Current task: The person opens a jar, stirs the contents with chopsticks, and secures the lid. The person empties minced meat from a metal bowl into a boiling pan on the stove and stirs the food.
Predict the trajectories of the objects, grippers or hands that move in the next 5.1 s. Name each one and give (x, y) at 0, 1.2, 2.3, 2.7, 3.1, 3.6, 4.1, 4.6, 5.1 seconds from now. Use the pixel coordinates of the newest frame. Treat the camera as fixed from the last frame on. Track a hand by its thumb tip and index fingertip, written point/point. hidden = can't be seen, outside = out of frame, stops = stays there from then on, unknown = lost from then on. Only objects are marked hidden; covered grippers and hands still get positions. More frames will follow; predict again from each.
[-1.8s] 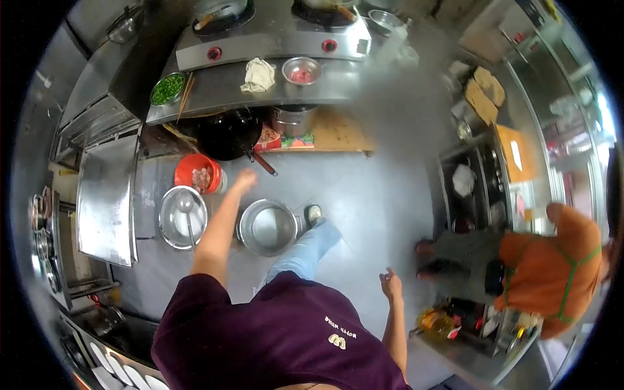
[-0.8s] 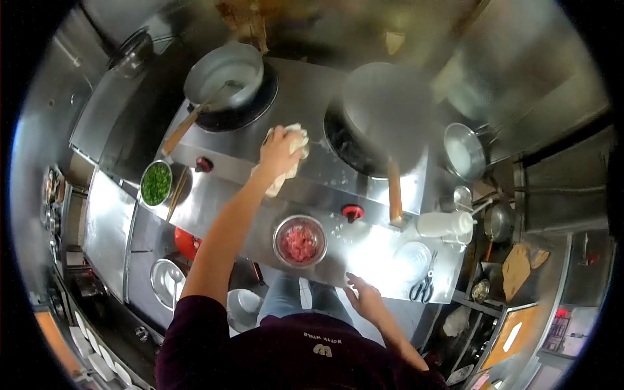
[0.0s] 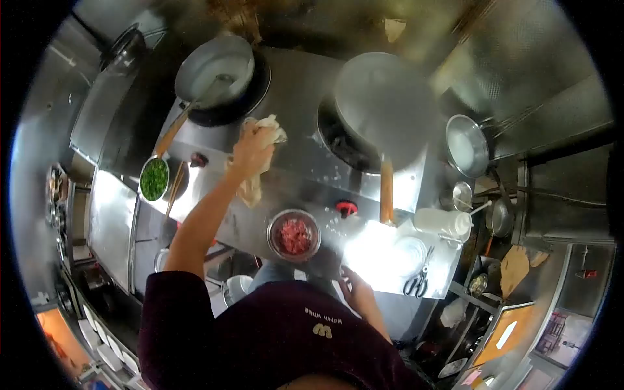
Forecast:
white cleaning cloth: (259, 148) (213, 200) stops
peanut butter jar with teal label: hidden hidden hidden hidden hidden (370, 273) (396, 377) (390, 373) (413, 348)
blue jar lid: hidden hidden hidden hidden hidden (352, 261) (392, 356) (375, 355) (362, 274)
left hand: (271, 147)/(271, 130) (191, 159)/(204, 165) (351, 311)/(350, 305) (357, 256)/(352, 247) (371, 218)/(371, 203) (364, 277)/(372, 267) (403, 379)/(404, 367) (391, 379)/(378, 362) (374, 304)/(369, 283)
right hand: (342, 283)/(346, 268) (170, 161)/(167, 152) (399, 339)/(404, 335) (358, 347)/(364, 344) (346, 348)/(350, 346) (350, 331)/(359, 330) (381, 378)/(406, 377) (384, 372)/(401, 374) (394, 353)/(426, 349)

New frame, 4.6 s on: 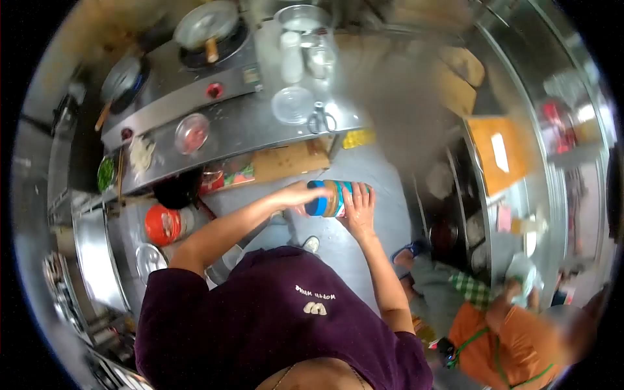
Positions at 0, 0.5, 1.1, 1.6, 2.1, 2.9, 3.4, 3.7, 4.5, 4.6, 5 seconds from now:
peanut butter jar with teal label: (336, 199) (320, 138) (403, 148) (438, 133) (393, 87) (206, 98) (179, 70) (159, 73) (136, 96) (132, 103) (139, 138)
blue jar lid: (316, 198) (251, 128) (237, 117) stops
pair of wooden chopsticks: hidden hidden hidden hidden (520, 123) (228, 66) (197, 36) (163, 48) (141, 44) (140, 40) (100, 63)
left hand: (330, 194)/(317, 197) (257, 127)/(239, 112) (396, 175)/(401, 141) (439, 156)/(432, 118) (387, 101)/(382, 59) (207, 104)/(176, 90) (169, 79)/(154, 67) (149, 82)/(138, 71) (151, 99)/(123, 104) (151, 104)/(123, 110) (153, 141)/(134, 143)
right hand: (339, 212)/(345, 187) (306, 158)/(338, 133) (423, 166)/(427, 154) (502, 194)/(502, 197) (540, 128)/(532, 123) (218, 72)/(223, 68) (189, 42)/(189, 38) (163, 50)/(162, 47) (153, 18)/(152, 21) (154, 10)/(154, 16) (108, 40)/(110, 42)

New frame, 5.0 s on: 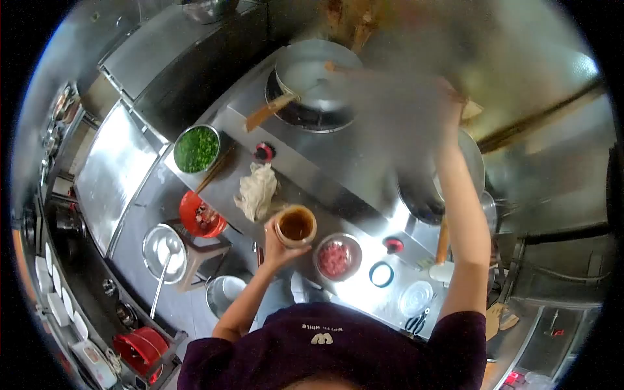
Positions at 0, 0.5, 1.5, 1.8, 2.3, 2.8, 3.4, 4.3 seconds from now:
pair of wooden chopsticks: (366, 74) (344, 57) (343, 70) (331, 72) hidden hidden (311, 67) hidden
long metal ladle: (310, 90) (310, 90) (342, 132) (342, 129) (335, 118) stops
left hand: (308, 247)/(280, 216) (279, 108)/(277, 93) (359, 175)/(359, 178) (356, 173)/(353, 182) (311, 161)/(312, 162) (235, 184)/(240, 187) (239, 193)/(245, 195) (245, 152)/(253, 163)
right hand: (426, 76)/(419, 76) (385, 50)/(382, 54) (361, 65)/(361, 65) (330, 77)/(329, 75) (333, 65)/(333, 63) (327, 66)/(329, 65) (322, 56)/(323, 61) (327, 66)/(327, 67)

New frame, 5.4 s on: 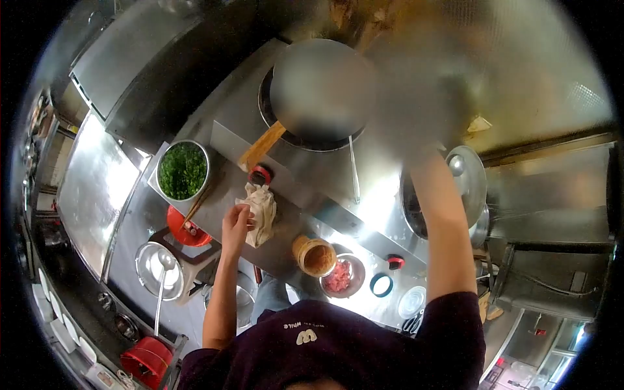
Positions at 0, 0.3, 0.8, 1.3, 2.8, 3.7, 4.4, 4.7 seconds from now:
left hand: (247, 210)/(250, 211) (241, 218)/(245, 218) (232, 220)/(237, 220) (227, 221)/(232, 223) (237, 225)/(241, 225) (229, 226)/(234, 227) (229, 225)/(233, 227) (224, 228)/(228, 230)
right hand: (337, 73)/(334, 73) (368, 66)/(369, 70) (359, 65)/(356, 69) (355, 66)/(357, 71) (362, 62)/(359, 66) (340, 64)/(338, 64) (328, 63)/(326, 65) (325, 70)/(323, 70)

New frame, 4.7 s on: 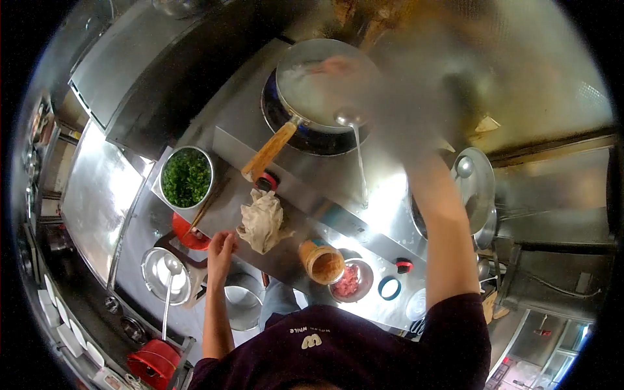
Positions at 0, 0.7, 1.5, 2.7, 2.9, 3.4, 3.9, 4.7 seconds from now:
peanut butter jar with teal label: (322, 262) (322, 262) (322, 262) (322, 262) (322, 262) (330, 259) (353, 263) (388, 287)
pair of wooden chopsticks: (322, 69) (343, 76) (335, 81) hidden hidden (512, 229) (482, 319) (450, 360)
left hand: (230, 236)/(234, 238) (228, 240)/(231, 244) (232, 241)/(235, 243) (296, 270)/(283, 245) (314, 278)/(297, 239) (336, 279)/(318, 247) (366, 283)/(340, 257) (391, 288)/(383, 305)
right hand: (330, 73)/(328, 72) (371, 67)/(366, 70) (345, 71)/(345, 72) (438, 113)/(433, 104) (433, 153)/(433, 142) (529, 228)/(520, 216) (508, 321)/(499, 318) (448, 357)/(451, 356)

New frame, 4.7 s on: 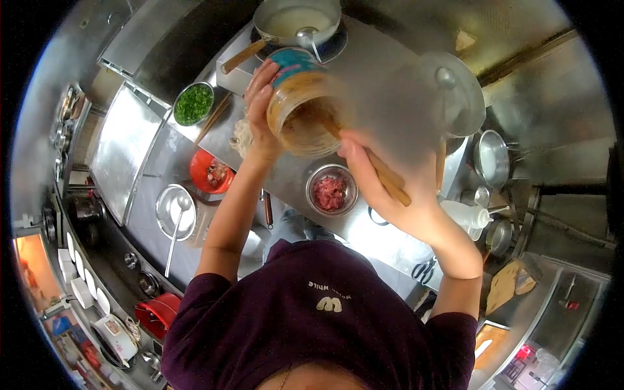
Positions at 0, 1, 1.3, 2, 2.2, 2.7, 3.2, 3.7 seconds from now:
peanut butter jar with teal label: (304, 107) (304, 110) (309, 110) (284, 101) (292, 104) (296, 112) (280, 105) (271, 134)
pair of wooden chopsticks: (363, 159) (366, 161) (375, 171) (397, 170) (402, 175) (358, 221) (406, 194) outside
left hand: (304, 104)/(266, 82) (304, 106)/(258, 85) (307, 109)/(260, 90) (310, 109)/(245, 69) (291, 104)/(245, 82) (300, 108)/(246, 79) (305, 110)/(241, 81) (291, 161)/(261, 130)
right hand: (355, 149)/(354, 140) (354, 157)/(354, 149) (359, 158)/(366, 154) (440, 180)/(428, 174) (418, 187)/(418, 175) (365, 221)/(361, 208) (479, 211)/(460, 202) outside

